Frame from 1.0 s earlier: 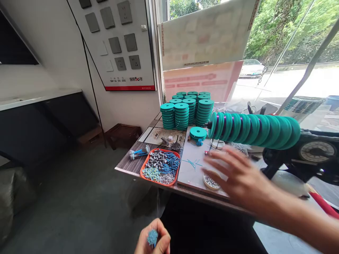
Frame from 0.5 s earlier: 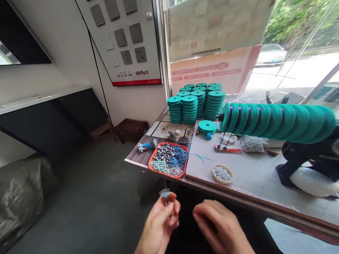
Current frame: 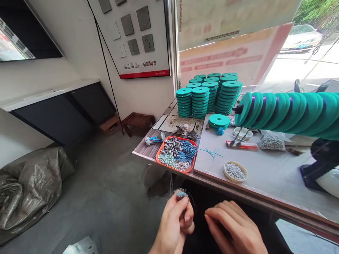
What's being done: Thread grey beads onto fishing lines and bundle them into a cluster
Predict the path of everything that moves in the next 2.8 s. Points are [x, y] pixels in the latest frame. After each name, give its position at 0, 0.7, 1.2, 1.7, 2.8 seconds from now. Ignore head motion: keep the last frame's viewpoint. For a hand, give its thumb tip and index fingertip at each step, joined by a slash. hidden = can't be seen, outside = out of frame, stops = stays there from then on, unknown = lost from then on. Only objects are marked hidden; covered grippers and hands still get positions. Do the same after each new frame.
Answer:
bundle of fishing lines with blue tubes and grey beads: [181, 195] [179, 194] [180, 201] [171, 196] [178, 197]
left hand: [192, 196]/[185, 206] [191, 196]/[188, 203] [194, 199]/[189, 210] [180, 194]/[184, 210] [190, 198]/[186, 204]
right hand: [210, 214]/[206, 221] [207, 214]/[206, 225] [210, 209]/[207, 217] [202, 214]/[205, 230] [205, 211]/[199, 216]

